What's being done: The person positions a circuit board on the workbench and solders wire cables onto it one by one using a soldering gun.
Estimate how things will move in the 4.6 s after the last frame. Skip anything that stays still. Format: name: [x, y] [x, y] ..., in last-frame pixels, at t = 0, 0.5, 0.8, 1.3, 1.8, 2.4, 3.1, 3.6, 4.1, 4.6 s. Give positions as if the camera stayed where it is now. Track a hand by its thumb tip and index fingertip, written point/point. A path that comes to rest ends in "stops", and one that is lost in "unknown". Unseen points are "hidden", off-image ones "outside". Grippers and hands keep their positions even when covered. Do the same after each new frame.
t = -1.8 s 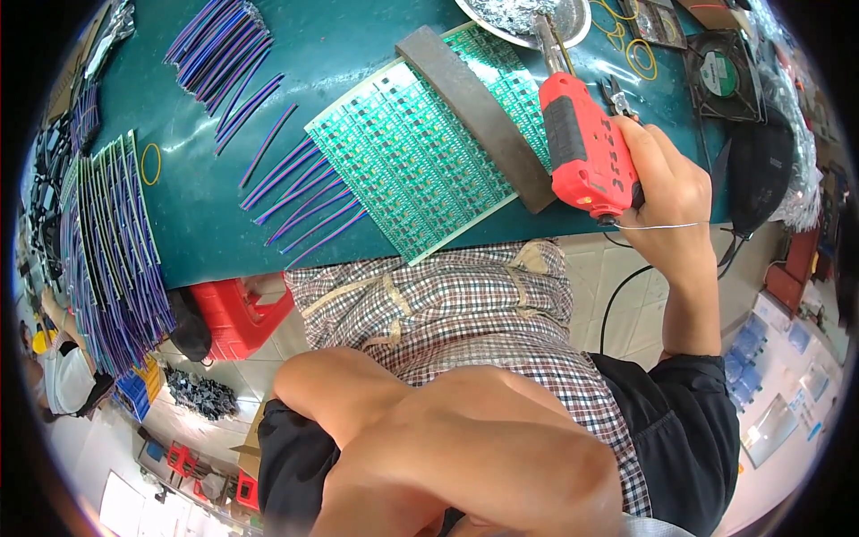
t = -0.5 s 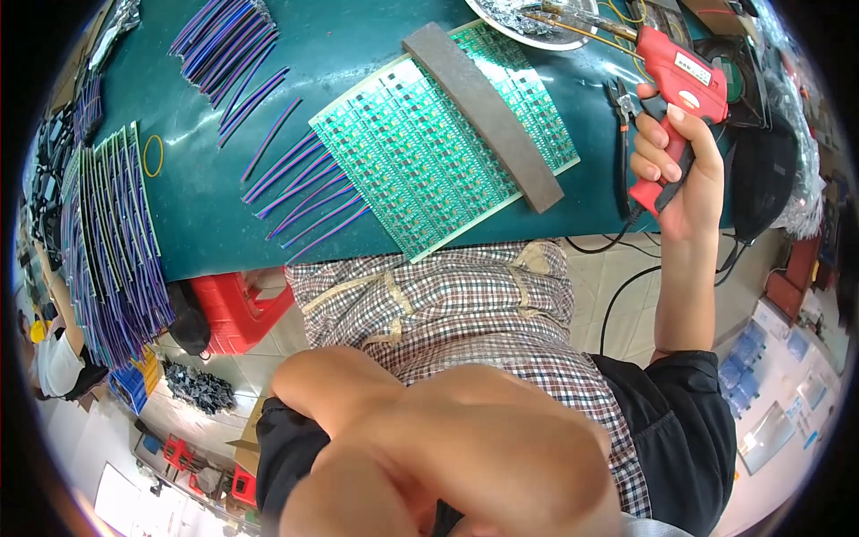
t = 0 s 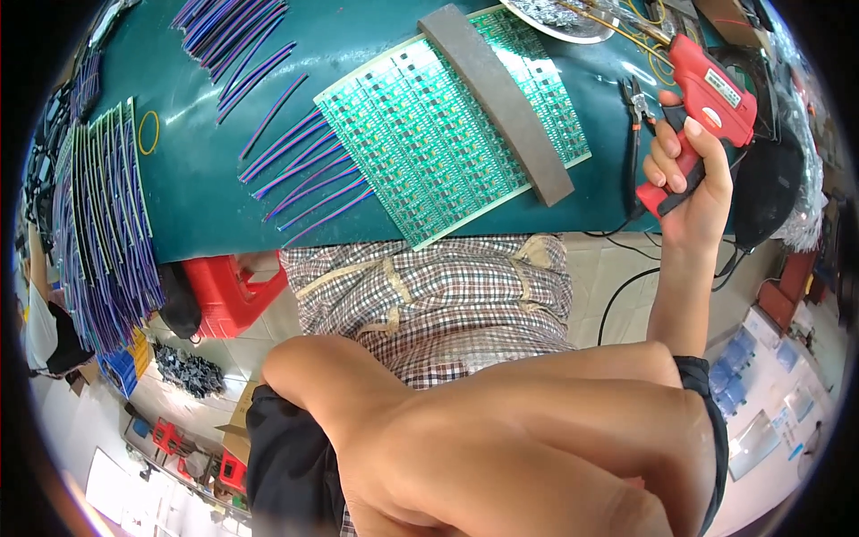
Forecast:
red soldering gun: [705, 91] [712, 102] [716, 110] [695, 162] [665, 227] [586, 191] [598, 205] [613, 272] [601, 266] [595, 271]
purple-blue ribbon wire: [270, 115] [270, 115] [270, 115] [248, 132] [251, 146] [372, 289] [418, 296] [304, 267] [310, 248] [308, 244]
left hand: outside [510, 518]/[587, 475] [515, 303]/[527, 267] [282, 111]/[274, 105] [313, 98]/[298, 107] [443, 251]/[430, 251] [451, 267]/[448, 260] [373, 211]/[355, 217] [367, 196]/[354, 199] [372, 191]/[356, 197]

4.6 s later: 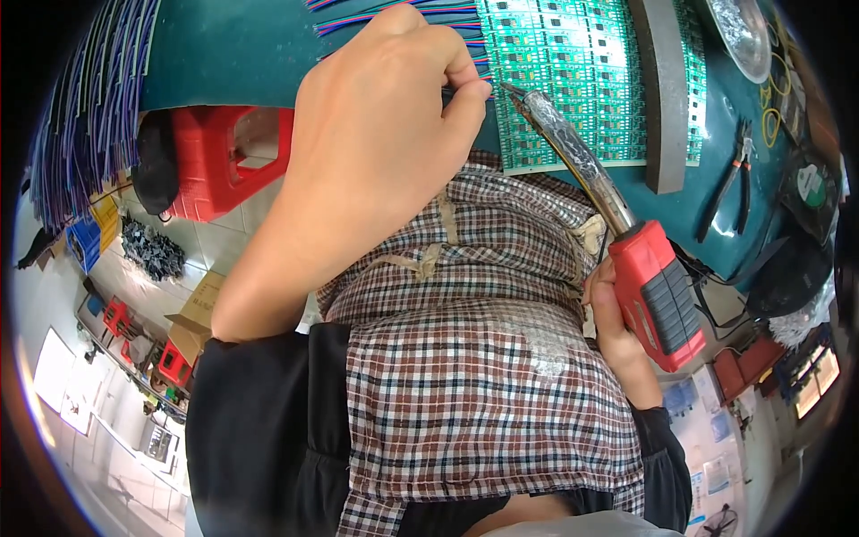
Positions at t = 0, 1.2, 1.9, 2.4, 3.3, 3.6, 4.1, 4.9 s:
red soldering gun: [650, 279] [661, 279] [667, 275] [673, 277] [674, 274] [674, 276] [663, 268] [664, 277]
left hand: [476, 88]/[454, 86] [467, 89]/[438, 94] [465, 89]/[438, 93] [467, 90]/[435, 94] stops
right hand: [576, 288]/[587, 266] [588, 285]/[598, 283] [596, 286]/[607, 272] [599, 290]/[610, 257] [598, 289]/[608, 276] stops

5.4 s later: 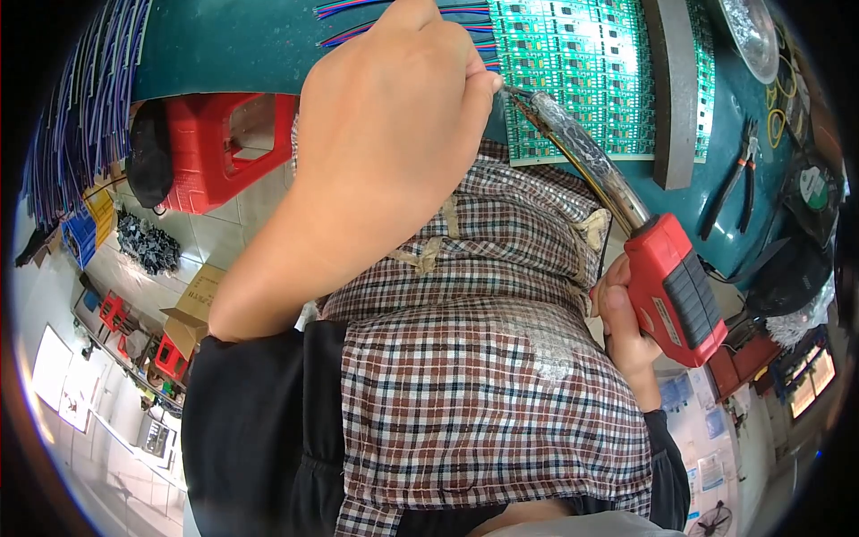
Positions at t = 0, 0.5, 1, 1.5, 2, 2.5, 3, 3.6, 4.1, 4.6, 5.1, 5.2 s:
red soldering gun: [667, 275] [671, 281] [691, 280] [677, 277] [686, 281] [662, 282] [660, 275] [668, 281] [663, 279] [667, 285] [670, 282] [674, 287]
purple-blue ribbon wire: hidden hidden hidden outside outside [454, 105] stops
left hand: [469, 89]/[440, 95] [483, 89]/[455, 89] [480, 75]/[461, 68] outside [442, 7]/outside [476, 90]/[448, 100] stops
right hand: [599, 289]/[610, 278] [601, 290]/[611, 291] [615, 286]/[625, 284] [613, 282]/[621, 276] [620, 284]/[628, 282] [599, 295]/[608, 276] [596, 289]/[603, 280] [601, 291]/[609, 274] [597, 291]/[608, 283] [600, 295]/[608, 287] [600, 293]/[609, 281] [602, 294]/[612, 279]

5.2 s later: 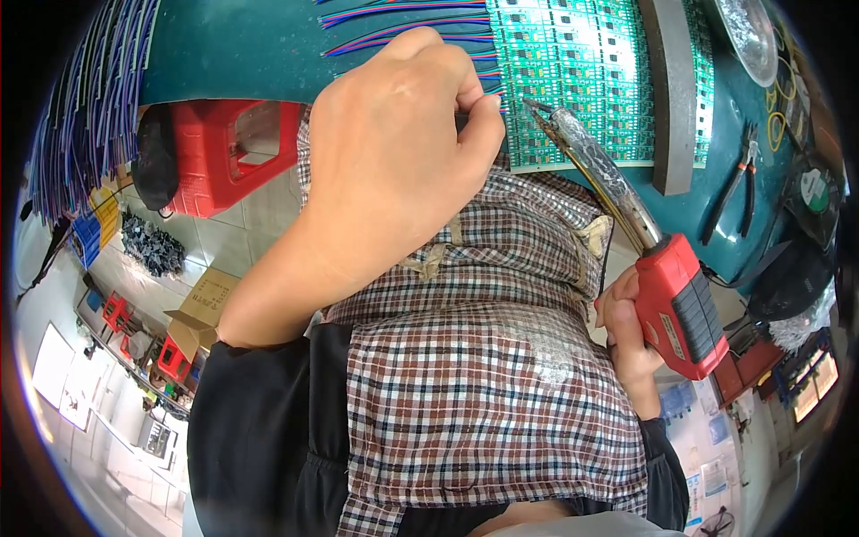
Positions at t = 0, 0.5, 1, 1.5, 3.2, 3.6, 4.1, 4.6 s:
purple-blue ribbon wire: [462, 117] [458, 116] [460, 118] [458, 118] [452, 113] [456, 113] [442, 118] [429, 124]
left hand: [481, 98]/[451, 110] [483, 96]/[451, 110] [482, 100]/[454, 109] [481, 101]/[455, 107] [481, 104]/[452, 101] [483, 108]/[453, 105] [468, 65]/[458, 53] outside

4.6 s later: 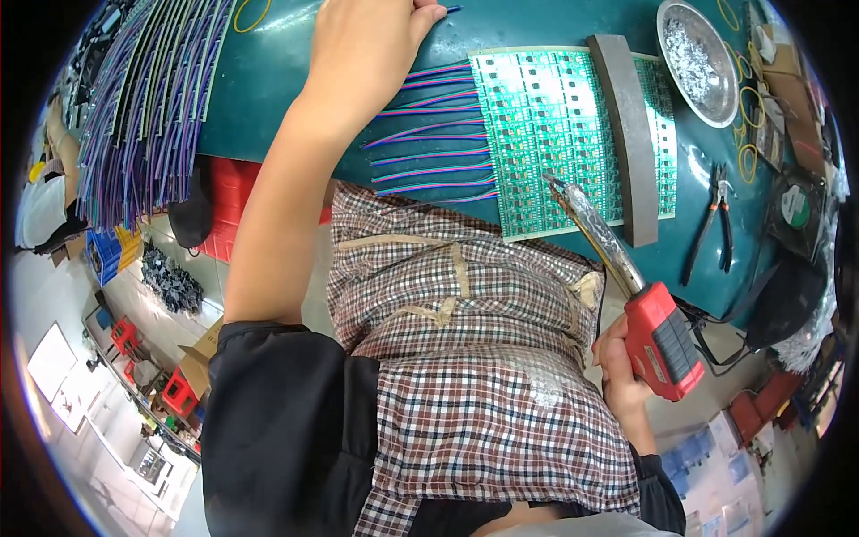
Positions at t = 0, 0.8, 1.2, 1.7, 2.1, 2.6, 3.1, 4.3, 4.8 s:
purple-blue ribbon wire: [423, 11] [454, 205] [460, 215] [462, 207] stops
left hand: [436, 17]/[419, 8] [478, 205]/[467, 201] [480, 210]/[462, 208] [480, 194]/[461, 203] [485, 200]/[463, 209] [481, 193]/[463, 202] stops

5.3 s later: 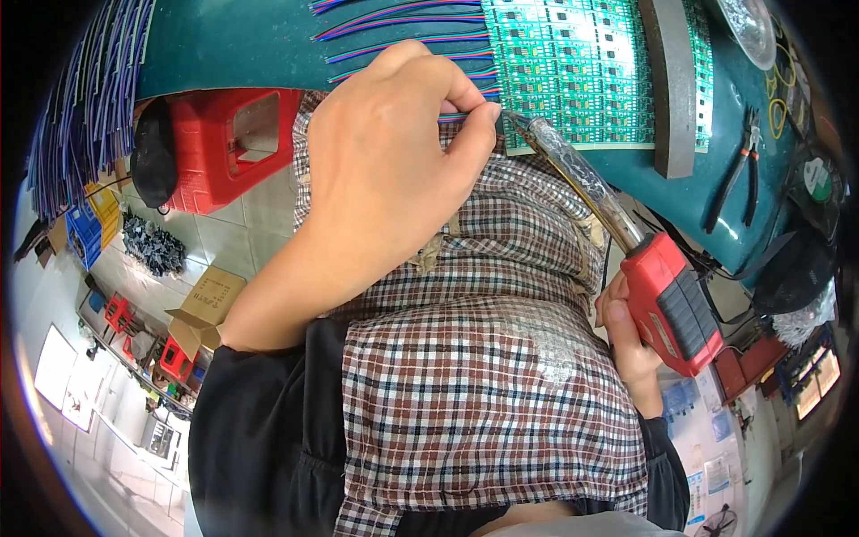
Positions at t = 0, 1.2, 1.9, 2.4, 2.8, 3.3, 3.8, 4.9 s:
purple-blue ribbon wire: [451, 117] [451, 113] [429, 123] [429, 123] hidden hidden hidden hidden
purple-blue ribbon wire: hidden hidden hidden outside [450, 136] [460, 131] [462, 130] [467, 133]
left hand: [476, 108]/[452, 110] [463, 102]/[450, 98] outside outside [474, 133]/[457, 131] [482, 125]/[460, 126] [473, 118]/[456, 123] [483, 118]/[461, 124]
right hand: [604, 304]/[611, 293] [612, 300]/[622, 275] [604, 291]/[616, 266] [617, 296]/[626, 273] [603, 309]/[614, 277] [605, 299]/[605, 291] [605, 304]/[610, 287] [592, 313]/[602, 279]

